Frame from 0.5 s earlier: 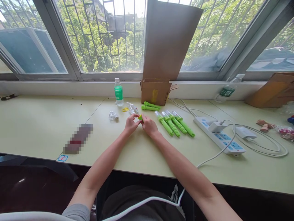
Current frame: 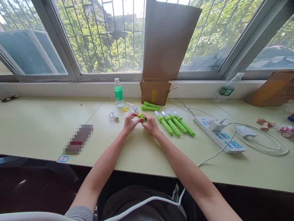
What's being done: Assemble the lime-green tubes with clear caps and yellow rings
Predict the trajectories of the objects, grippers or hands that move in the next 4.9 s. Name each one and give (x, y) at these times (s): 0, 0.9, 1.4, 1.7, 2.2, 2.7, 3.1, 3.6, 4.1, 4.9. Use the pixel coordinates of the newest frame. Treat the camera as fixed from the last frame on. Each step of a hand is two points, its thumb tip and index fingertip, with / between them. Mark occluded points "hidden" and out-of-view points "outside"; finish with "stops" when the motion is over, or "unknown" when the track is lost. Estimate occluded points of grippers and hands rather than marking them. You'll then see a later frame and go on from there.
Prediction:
lime-green tube with yellow ring: (144, 118) (146, 127) (144, 124) (140, 121) (140, 121) (141, 121) (142, 121) stops
right hand: (140, 120)/(140, 115) (143, 117)/(141, 120) (141, 117)/(140, 122) (140, 119)/(140, 125) (140, 118)/(138, 123) (140, 118)/(139, 123) (139, 122)/(141, 122) (140, 122)/(143, 126) (142, 121)/(142, 123) (144, 120)/(144, 127)

